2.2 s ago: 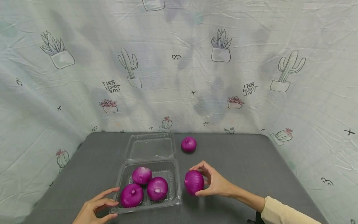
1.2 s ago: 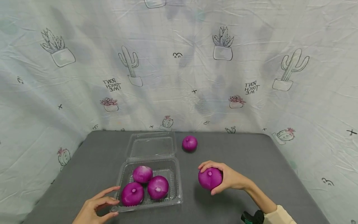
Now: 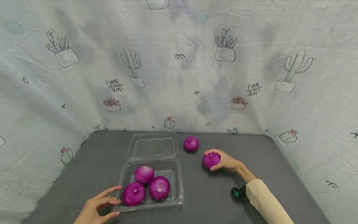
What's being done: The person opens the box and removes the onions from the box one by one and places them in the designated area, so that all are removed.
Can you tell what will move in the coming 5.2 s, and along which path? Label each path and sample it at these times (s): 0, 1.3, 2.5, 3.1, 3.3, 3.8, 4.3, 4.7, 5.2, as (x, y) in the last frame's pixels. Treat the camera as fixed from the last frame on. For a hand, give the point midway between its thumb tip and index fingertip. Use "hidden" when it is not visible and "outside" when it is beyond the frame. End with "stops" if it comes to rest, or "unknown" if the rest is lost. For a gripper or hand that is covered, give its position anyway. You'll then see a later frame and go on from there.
purple onion: (211, 161) (210, 145) stops
right hand: (206, 164) (206, 147) (207, 147) (208, 146) (208, 146) (209, 145) (215, 143) (227, 141) (227, 147)

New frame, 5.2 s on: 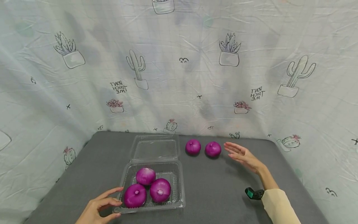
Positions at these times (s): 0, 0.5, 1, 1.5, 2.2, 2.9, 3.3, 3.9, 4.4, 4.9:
purple onion: (160, 190) (160, 190) (160, 190) (160, 190) (160, 190) (160, 190) (160, 190) (162, 195) (163, 186) (164, 183)
right hand: (229, 151) (215, 162) (195, 175) (172, 174) (159, 178) (158, 182) (159, 188) (158, 196) (158, 188) (161, 187)

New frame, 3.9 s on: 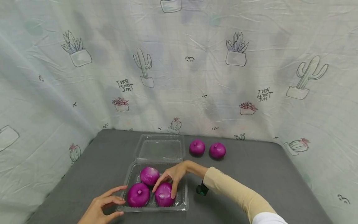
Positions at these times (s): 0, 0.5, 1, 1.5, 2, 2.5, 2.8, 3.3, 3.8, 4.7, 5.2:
purple onion: (164, 195) (166, 186) (167, 183) (167, 182) (167, 176) (168, 177) (171, 178) (174, 177) (175, 179) (208, 182) (229, 181)
right hand: (161, 196) (161, 188) (164, 187) (161, 186) (161, 178) (162, 177) (165, 179) (167, 180) (165, 183) (200, 185) (222, 182)

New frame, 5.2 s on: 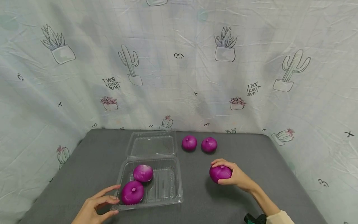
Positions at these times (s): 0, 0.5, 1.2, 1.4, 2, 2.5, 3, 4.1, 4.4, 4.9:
purple onion: (220, 174) (231, 167) (233, 149) (235, 145) (232, 141) (231, 142) (232, 143) stops
right hand: (214, 176) (225, 168) (228, 149) (229, 145) (227, 141) (227, 142) (228, 143) (230, 144) stops

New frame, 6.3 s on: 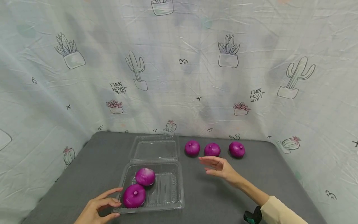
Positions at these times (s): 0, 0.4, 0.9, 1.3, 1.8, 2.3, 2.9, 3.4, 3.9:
purple onion with pale patch: (145, 177) (145, 177) (145, 177) (145, 177) (145, 177) (145, 177) (146, 178) (147, 178) (153, 178)
right hand: (203, 166) (178, 174) (154, 179) (148, 176) (144, 178) (145, 177) (143, 178) (143, 179) (150, 181)

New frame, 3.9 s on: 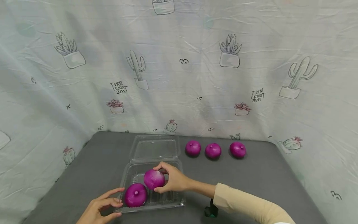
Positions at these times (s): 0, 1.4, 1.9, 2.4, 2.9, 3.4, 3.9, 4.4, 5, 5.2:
purple onion with pale patch: (154, 179) (167, 180) (173, 187) (193, 194) (208, 201) (204, 206) (199, 194) (195, 180) (195, 174) (194, 173)
right hand: (151, 182) (158, 183) (162, 191) (183, 197) (198, 204) (196, 210) (190, 197) (187, 184) (186, 177) (186, 176)

